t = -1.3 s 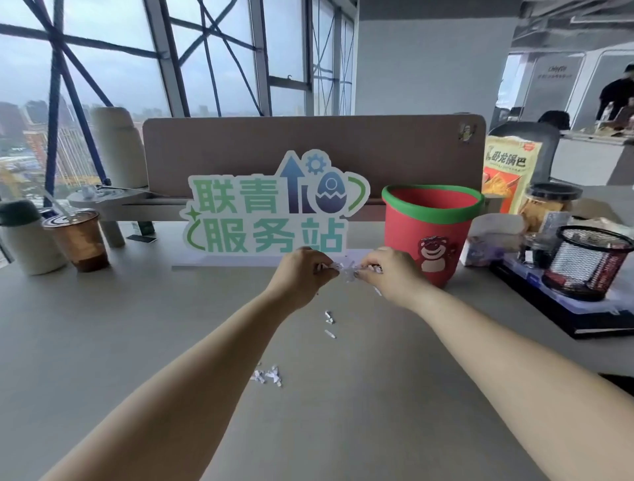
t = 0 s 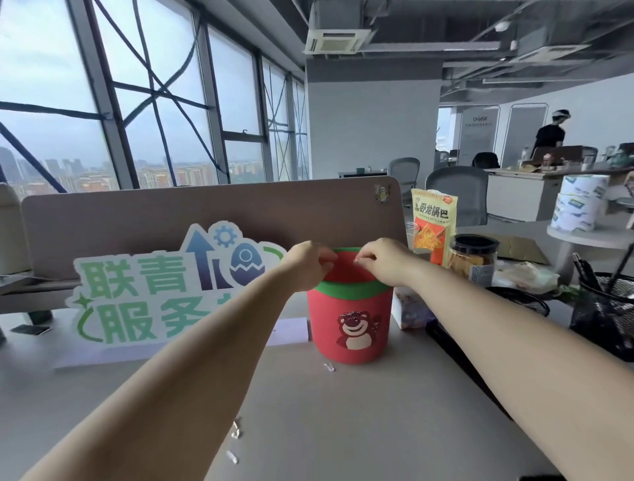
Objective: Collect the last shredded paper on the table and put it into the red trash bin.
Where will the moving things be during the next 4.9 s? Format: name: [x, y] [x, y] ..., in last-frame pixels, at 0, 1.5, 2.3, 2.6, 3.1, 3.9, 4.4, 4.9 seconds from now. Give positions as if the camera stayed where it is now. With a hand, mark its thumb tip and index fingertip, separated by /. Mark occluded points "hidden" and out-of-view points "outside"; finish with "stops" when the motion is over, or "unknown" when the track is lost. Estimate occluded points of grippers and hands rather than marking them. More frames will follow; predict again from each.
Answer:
white shredded paper bunch: [236, 431] [236, 431] outside outside outside outside outside outside
left hand: [328, 261]/[336, 257] [193, 479]/[211, 462] outside/[62, 480] outside/[102, 472] outside outside outside outside
right hand: [357, 258]/[355, 264] [251, 464]/[251, 434] outside/[131, 460] outside/[118, 472] outside outside outside outside

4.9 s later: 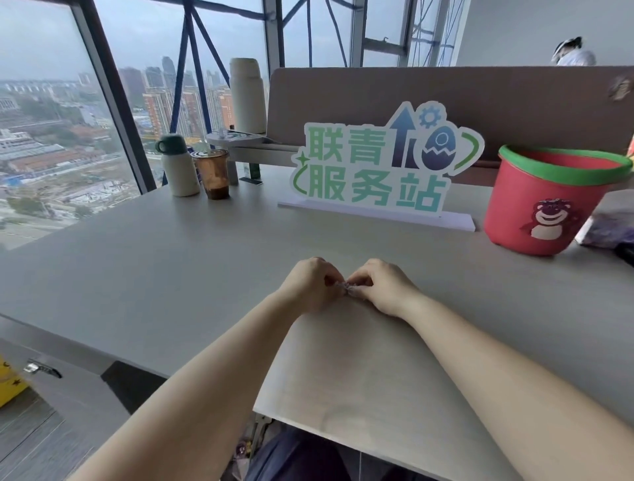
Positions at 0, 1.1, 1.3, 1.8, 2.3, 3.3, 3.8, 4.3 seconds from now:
white shredded paper bunch: [346, 288] [406, 267] [449, 254] [564, 134] hidden hidden hidden hidden
left hand: [342, 287]/[344, 283] [383, 259]/[379, 257] [427, 244]/[424, 245] [545, 140]/[539, 146] [535, 141]/[549, 150] [316, 294]/[315, 286] [311, 287]/[325, 282] [321, 290]/[324, 287]
right hand: [348, 288]/[344, 284] [406, 260]/[405, 266] [445, 250]/[446, 255] [567, 136]/[565, 144] [573, 154]/[564, 154] [375, 293]/[373, 288] [335, 300]/[329, 287] [331, 288]/[335, 293]

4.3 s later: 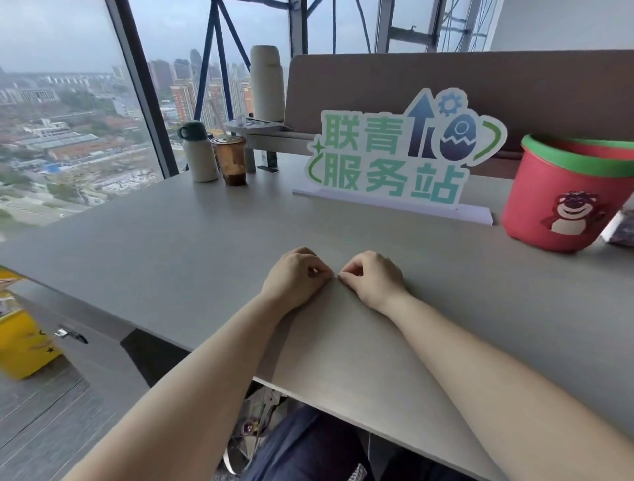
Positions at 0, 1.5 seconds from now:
tiny white paper scraps: [335, 276] [615, 113]
left hand: [328, 274]/[331, 272] [576, 114]/[572, 121]
right hand: [338, 273]/[342, 278] [615, 115]/[616, 123]

